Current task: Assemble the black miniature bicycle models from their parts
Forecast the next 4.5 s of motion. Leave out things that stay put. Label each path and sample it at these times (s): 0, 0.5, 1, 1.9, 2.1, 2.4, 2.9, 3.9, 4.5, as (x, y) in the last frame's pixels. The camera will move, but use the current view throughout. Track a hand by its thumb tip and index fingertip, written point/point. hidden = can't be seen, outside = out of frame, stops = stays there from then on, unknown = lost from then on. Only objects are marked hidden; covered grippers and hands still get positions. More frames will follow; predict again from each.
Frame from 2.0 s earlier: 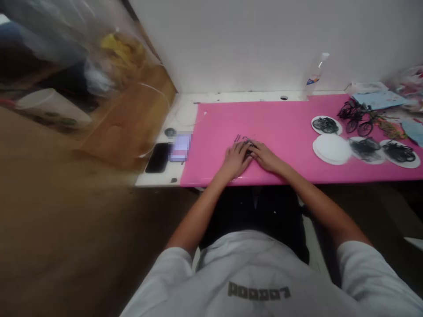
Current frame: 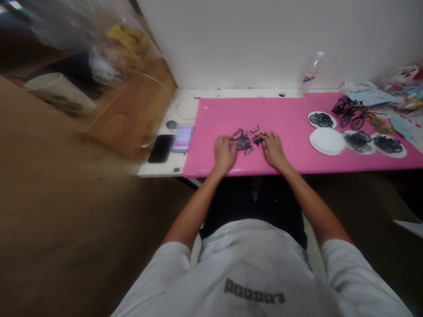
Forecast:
left hand: (235, 142)/(234, 139) (243, 149)/(243, 142) (236, 146)/(240, 140) (245, 151)/(247, 144) (243, 151)/(245, 145) (241, 151)/(242, 140) (242, 148)/(244, 144) (242, 149)/(245, 148) (240, 141)/(242, 140)
right hand: (263, 143)/(259, 136) (258, 146)/(252, 142) (259, 147)/(252, 143) (270, 137)/(264, 135) (269, 138)/(263, 136) stops

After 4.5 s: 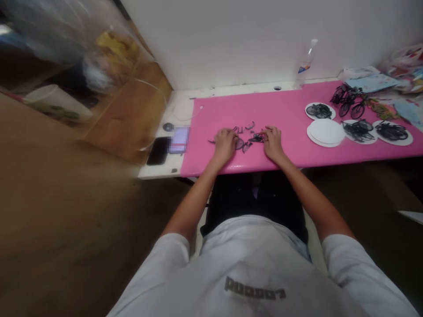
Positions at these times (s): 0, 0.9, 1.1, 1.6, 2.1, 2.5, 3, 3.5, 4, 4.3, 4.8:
black miniature bicycle frame: (258, 137) (259, 137) (258, 136) (261, 133) (268, 136) (261, 137) (259, 135) (260, 135) hidden hidden hidden
left hand: (235, 138)/(238, 138) (250, 139)/(254, 140) (248, 137)/(250, 139) (244, 135)/(249, 134) (247, 141)/(249, 139) (245, 142)/(249, 139) (238, 129)/(241, 131) (241, 128)/(245, 137) (235, 126)/(243, 135) (238, 126)/(243, 130) (250, 137)/(250, 135)
right hand: (266, 136)/(258, 134) (263, 140)/(257, 136) (264, 139)/(257, 135) (270, 130)/(264, 131) (278, 126)/(275, 121) (263, 141)/(253, 139) (261, 142)/(254, 134) (264, 140)/(257, 135) (259, 143)/(249, 140) (263, 141)/(256, 137) (263, 141)/(255, 137)

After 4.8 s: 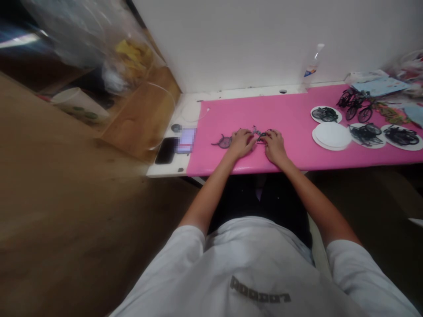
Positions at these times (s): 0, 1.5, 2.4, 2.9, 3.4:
left hand: (255, 139)/(255, 137) (248, 138)/(249, 135) (226, 124)/(228, 127) (223, 140)/(222, 135) (223, 139)/(224, 137)
right hand: (267, 143)/(259, 139) (262, 145)/(252, 143) (266, 145)/(259, 139) (267, 143)/(260, 139) (270, 136)/(263, 131)

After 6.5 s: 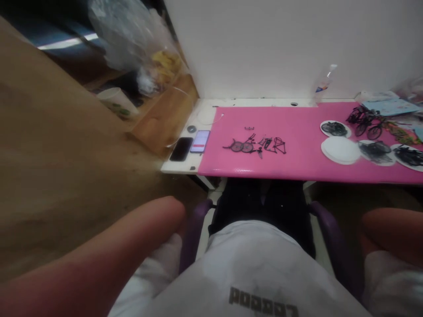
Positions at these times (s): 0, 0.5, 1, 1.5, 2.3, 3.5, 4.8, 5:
black miniature bicycle frame: (279, 145) (279, 145) (279, 145) (276, 144) (266, 136) stops
miniature spoked bicycle wheel: (237, 147) (237, 147) (237, 147) (236, 147) (234, 144) (245, 134) stops

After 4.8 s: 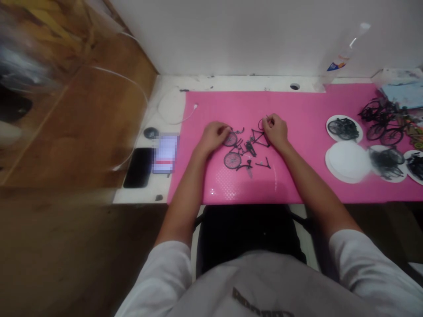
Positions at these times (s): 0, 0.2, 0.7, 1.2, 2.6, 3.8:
black miniature bicycle frame: (260, 137) (261, 137) (260, 137) (262, 130) (254, 126) (251, 129)
miniature spoked bicycle wheel: (230, 138) (231, 138) (230, 138) (226, 131) (220, 129) (221, 131)
left hand: (230, 129)/(232, 130) (233, 133)/(231, 129) (233, 141)/(229, 133) (232, 134)/(228, 129) (222, 131)/(225, 125) (222, 134)/(224, 127)
right hand: (264, 119)/(265, 123) (262, 122)/(264, 119) (255, 137)/(260, 132) (260, 122)/(264, 126) (260, 119)/(259, 127) (254, 121)/(261, 131)

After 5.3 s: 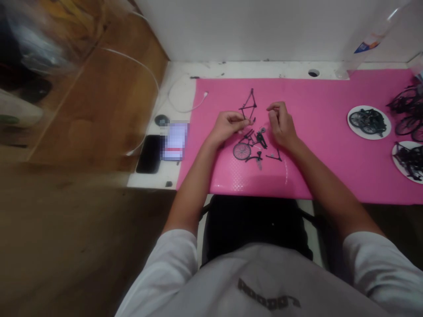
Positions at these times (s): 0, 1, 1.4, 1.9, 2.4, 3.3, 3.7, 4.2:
black miniature bicycle frame: (249, 106) (240, 99) (242, 98) (239, 103) (232, 99) (236, 100) (237, 97) (229, 108)
left hand: (253, 122)/(248, 124) (249, 114)/(247, 113) (249, 115)/(250, 111) (250, 120)/(247, 116) (245, 111)/(241, 109) (239, 113)/(241, 111) (238, 115)/(241, 111) (227, 116)/(230, 116)
right hand: (271, 110)/(264, 111) (253, 124)/(259, 128) (252, 125)/(260, 128) (255, 127)/(259, 130) (260, 119)/(260, 127) (252, 128)/(250, 130) (256, 127)/(255, 125) (256, 126)/(254, 124)

